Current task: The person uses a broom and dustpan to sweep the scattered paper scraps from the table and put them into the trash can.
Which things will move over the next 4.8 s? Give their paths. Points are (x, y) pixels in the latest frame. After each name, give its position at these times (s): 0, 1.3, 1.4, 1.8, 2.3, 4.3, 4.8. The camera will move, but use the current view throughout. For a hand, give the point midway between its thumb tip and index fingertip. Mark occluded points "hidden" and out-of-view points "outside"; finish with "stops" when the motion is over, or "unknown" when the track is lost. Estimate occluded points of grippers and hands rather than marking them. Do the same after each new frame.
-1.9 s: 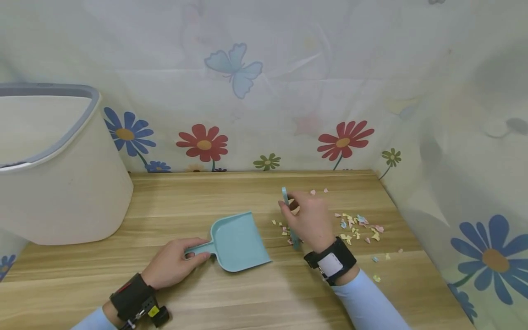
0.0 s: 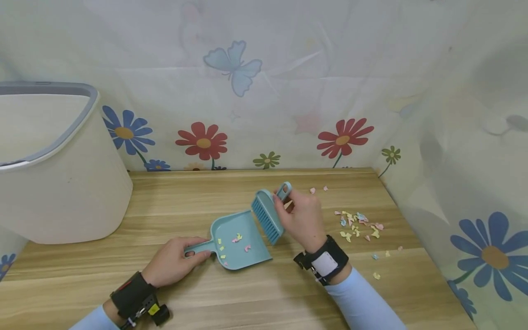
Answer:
light blue dustpan: (238, 241) (238, 240) (237, 240) (233, 233) (197, 188) hidden hidden
small light blue hand broom: (268, 214) (284, 219) (292, 219) (309, 224) (323, 226) (329, 224) (333, 223)
bunch of colored paper scraps: (234, 244) (234, 244) (234, 244) (228, 237) (194, 198) hidden hidden
left hand: (218, 244) (217, 242) (217, 241) (211, 235) (174, 203) unknown
right hand: (279, 194) (296, 195) (303, 196) (321, 201) (336, 204) (341, 203) (347, 201)

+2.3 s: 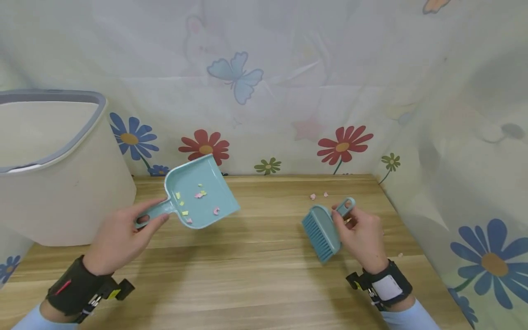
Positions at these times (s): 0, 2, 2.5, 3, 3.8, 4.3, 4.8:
light blue dustpan: (199, 192) hidden hidden (118, 147) (208, 219) (219, 235) (219, 236)
small light blue hand broom: (323, 231) (328, 229) (332, 228) (351, 226) (392, 257) (386, 263) (337, 241)
bunch of colored paper scraps: hidden hidden hidden hidden (347, 238) (347, 238) (329, 241)
right hand: (335, 209) (341, 208) (346, 206) (367, 206) (408, 243) (392, 243) (342, 219)

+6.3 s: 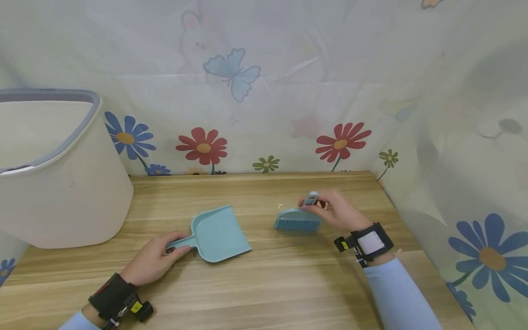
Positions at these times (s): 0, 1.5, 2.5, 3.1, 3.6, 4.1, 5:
small light blue hand broom: (298, 218) (287, 202) (298, 221) (269, 226) (255, 223) (267, 221) (251, 224)
bunch of colored paper scraps: hidden (287, 212) (278, 228) (261, 231) (210, 254) stops
right hand: (305, 207) (291, 200) (297, 198) (267, 204) (263, 199) (273, 197) (261, 201)

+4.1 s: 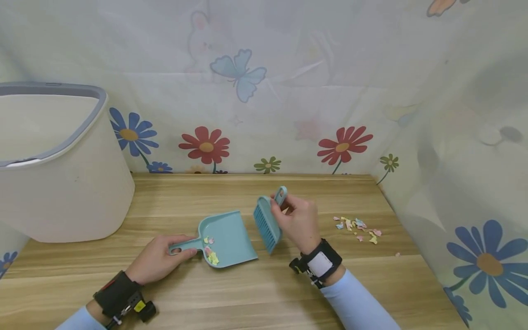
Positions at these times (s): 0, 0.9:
small light blue hand broom: (268, 222) (253, 224)
right hand: (275, 198) (263, 201)

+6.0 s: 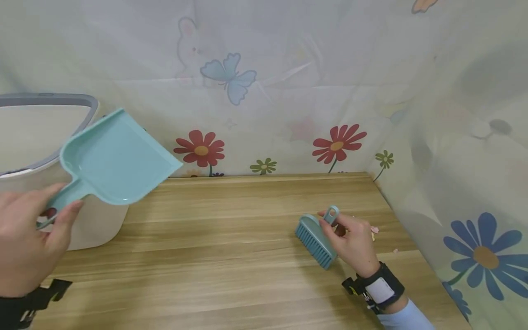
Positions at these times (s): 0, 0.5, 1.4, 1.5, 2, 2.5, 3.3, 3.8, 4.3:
light blue dustpan: (118, 159) (202, 212) (234, 246) stops
small light blue hand broom: (318, 239) (317, 238) (320, 239) (325, 235) (357, 212) (362, 216) (328, 205) (324, 206) (298, 224)
bunch of colored paper scraps: hidden hidden hidden hidden (339, 220) (346, 223) (319, 225) stops
left hand: (85, 191) (176, 223) (212, 242) (212, 242) (213, 244) stops
right hand: (323, 217) (323, 217) (330, 216) (335, 212) (367, 193) (368, 198) (339, 199) (331, 207) (304, 225)

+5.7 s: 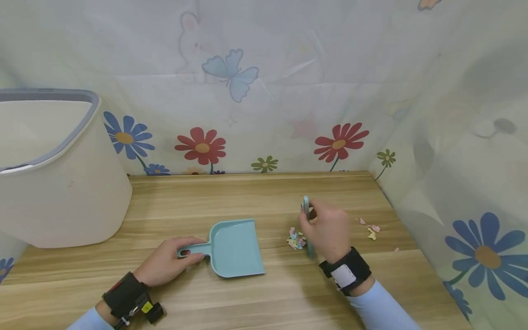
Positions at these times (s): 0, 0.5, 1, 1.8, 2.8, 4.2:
light blue dustpan: (235, 248) (235, 249) (235, 249) (236, 248) (237, 248) (225, 233)
small light blue hand broom: (308, 227) (290, 222) (294, 209) (280, 228) (273, 232) (280, 223)
bunch of colored paper scraps: (296, 239) (277, 235) (276, 234) (268, 240) (232, 258) (219, 242)
left hand: (214, 247) (214, 247) (214, 247) (215, 247) (216, 248) (202, 232)
right hand: (307, 206) (291, 199) (300, 197) (278, 211) (278, 210) (292, 200)

